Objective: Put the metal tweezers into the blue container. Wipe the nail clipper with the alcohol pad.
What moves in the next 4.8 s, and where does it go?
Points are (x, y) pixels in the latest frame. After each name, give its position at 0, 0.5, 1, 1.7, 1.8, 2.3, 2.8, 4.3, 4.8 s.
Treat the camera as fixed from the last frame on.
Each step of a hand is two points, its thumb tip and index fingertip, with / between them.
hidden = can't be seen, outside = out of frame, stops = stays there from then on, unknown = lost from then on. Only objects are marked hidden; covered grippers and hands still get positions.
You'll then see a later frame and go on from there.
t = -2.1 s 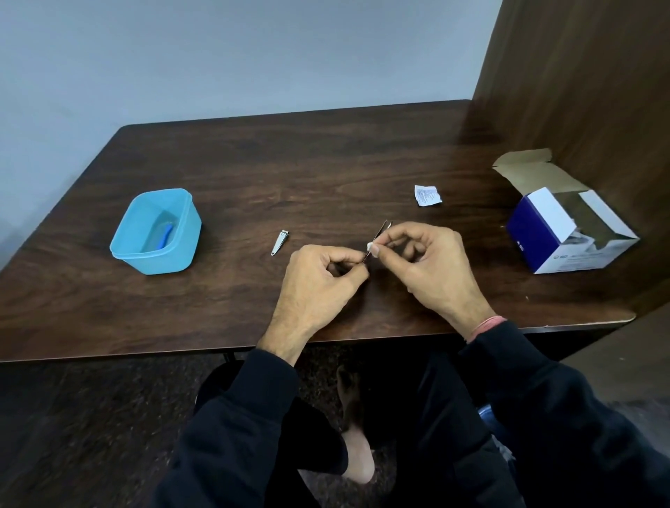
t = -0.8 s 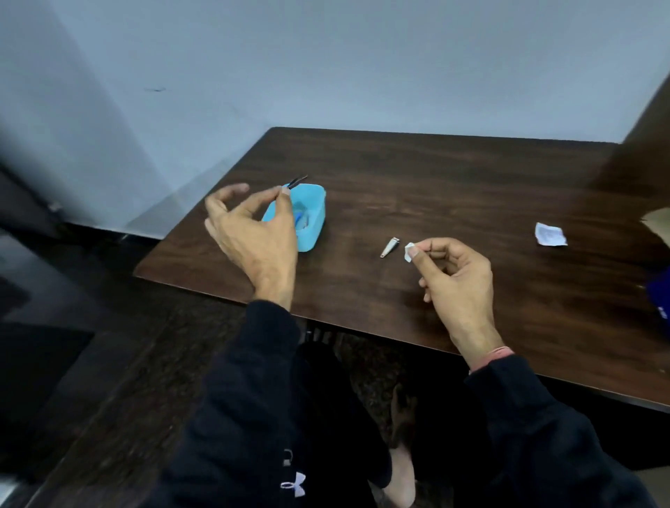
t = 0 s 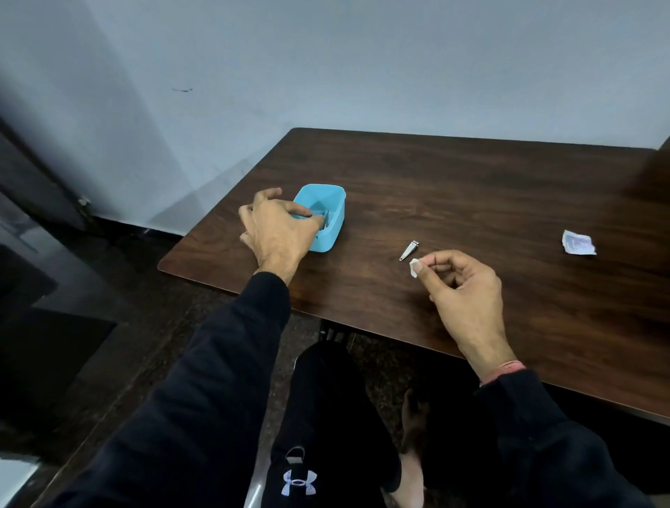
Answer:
white alcohol pad: (415, 267) (422, 264) (496, 281) (490, 286) (489, 286) (479, 307) hidden (501, 266) (496, 274)
silver nail clipper: (408, 250) (408, 250) (454, 257) (489, 281) (489, 283) (478, 295) (477, 291) (490, 274) (490, 279)
left hand: (324, 216)/(311, 214) (395, 245)/(392, 238) (452, 259)/(450, 256) (483, 284)/(485, 283) (480, 284)/(483, 284) (470, 270)/(463, 250) (479, 278)/(475, 256) (472, 279)/(488, 266) (476, 284)/(490, 275)
right hand: (416, 262)/(420, 266) (425, 263)/(428, 264) (495, 279)/(496, 275) (493, 285)/(497, 283) (491, 287)/(495, 286) (479, 313)/(483, 307) (482, 302)/(483, 300) (514, 277)/(513, 267) (506, 288)/(502, 285)

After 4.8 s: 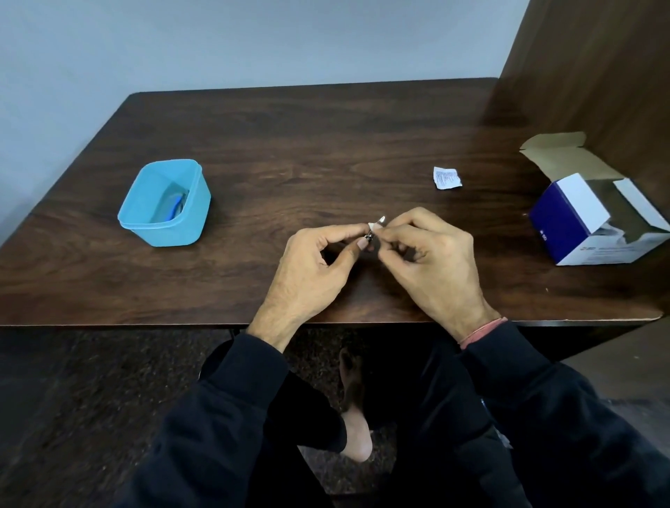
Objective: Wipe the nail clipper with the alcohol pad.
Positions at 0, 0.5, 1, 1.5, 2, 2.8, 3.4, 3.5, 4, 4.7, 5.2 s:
right hand: (387, 238)/(382, 236) (387, 234)/(383, 229) (383, 238)/(378, 233) (390, 230)/(383, 222) (386, 234)/(376, 225) (382, 240)/(373, 227) (383, 242)/(376, 234) (391, 236)/(383, 227) (390, 235)/(385, 229) (389, 237)/(380, 228) (387, 238)/(377, 230)

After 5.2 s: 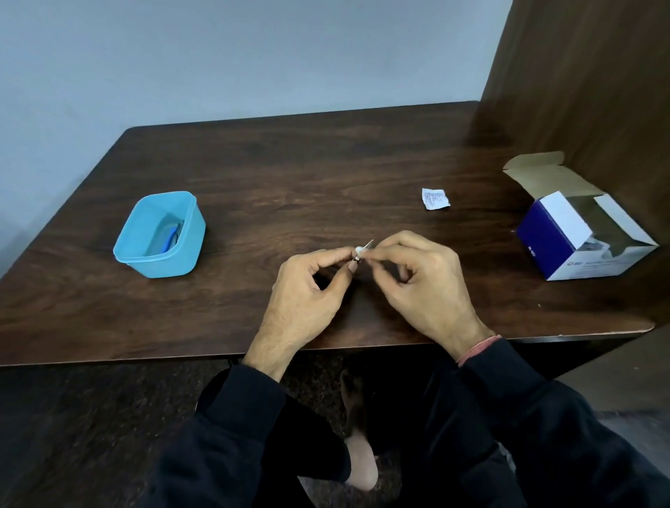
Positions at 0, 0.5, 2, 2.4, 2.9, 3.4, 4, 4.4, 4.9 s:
white alcohol pad: (360, 251) (357, 256) (355, 257) (350, 266) (348, 267) (345, 263) (353, 256) (347, 262) (355, 256)
left hand: (352, 262)/(363, 250) (352, 261)/(363, 250) (353, 276)/(356, 246) (346, 276)/(353, 245) (343, 276)/(350, 245) (340, 271)/(344, 238) stops
right hand: (379, 260)/(369, 254) (375, 265)/(364, 259) (371, 264)/(361, 261) (369, 267)/(355, 266) (364, 267)/(354, 268) (364, 267)/(352, 262) (367, 263)/(358, 257) (365, 266)/(355, 261) (368, 265)/(360, 261)

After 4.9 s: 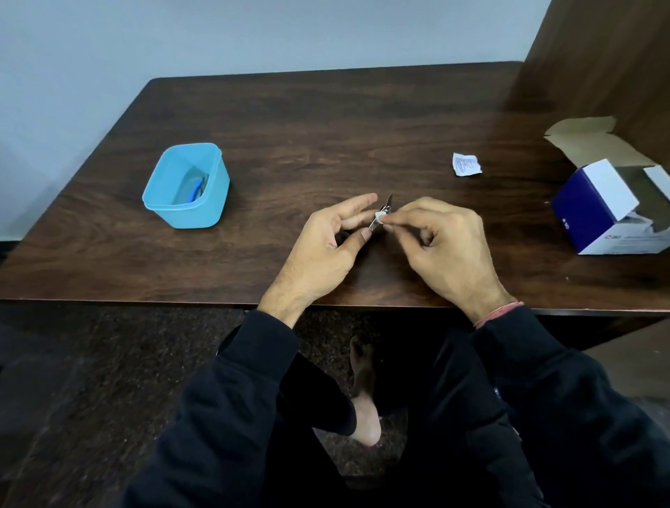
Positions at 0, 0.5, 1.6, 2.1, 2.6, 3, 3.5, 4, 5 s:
white alcohol pad: (380, 217) (380, 216) (372, 231) (383, 217) (377, 221) (375, 228) (373, 231) (378, 228) (377, 216)
left hand: (361, 232)/(367, 196) (366, 233)/(367, 196) (366, 237)/(370, 202) (367, 236)/(373, 201) (369, 236)/(366, 193) (370, 240)/(364, 187) (374, 242)/(375, 200) (367, 222)/(376, 201) (371, 226)/(382, 213)
right hand: (393, 227)/(386, 222) (394, 225)/(387, 219) (392, 232)/(380, 229) (399, 220)/(395, 210) (397, 225)/(387, 216) (394, 228)/(386, 223) (391, 236)/(383, 230) (394, 229)/(388, 222) (399, 223)/(391, 213)

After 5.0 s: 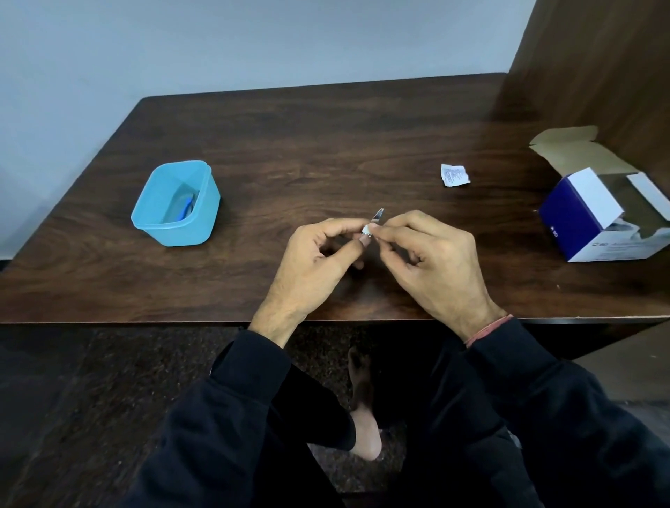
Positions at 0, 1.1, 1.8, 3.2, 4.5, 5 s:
white alcohol pad: (366, 229) (373, 228) (378, 224) (382, 224) (384, 220) (385, 218)
right hand: (388, 235)/(380, 226) (394, 230)/(389, 226) (388, 234)/(390, 228) (388, 227)/(394, 236) (390, 226)/(395, 232) (392, 223)/(398, 229)

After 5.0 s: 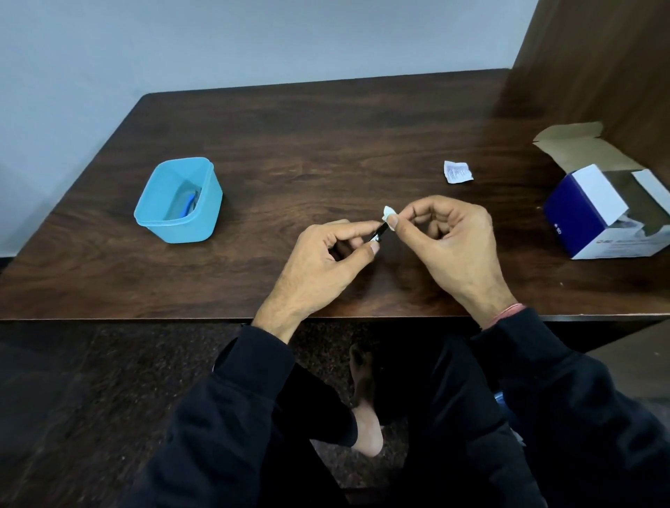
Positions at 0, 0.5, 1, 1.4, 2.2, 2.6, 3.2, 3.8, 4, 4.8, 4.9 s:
white alcohol pad: (388, 215) (382, 221) (385, 218) (387, 215) (380, 219) (373, 227) (372, 229) (379, 215) (370, 228) (376, 231) (376, 230)
silver nail clipper: (378, 233) (375, 233) (379, 232) (379, 216) stops
right hand: (395, 220)/(402, 226) (391, 224)/(397, 229) (392, 228)/(399, 231) (393, 229)/(400, 227) (392, 231)/(388, 224) (388, 232)/(385, 229) (387, 233)/(385, 230) (396, 222)/(389, 215) (390, 232)/(380, 224) (390, 233)/(387, 229) (391, 231)/(388, 226)

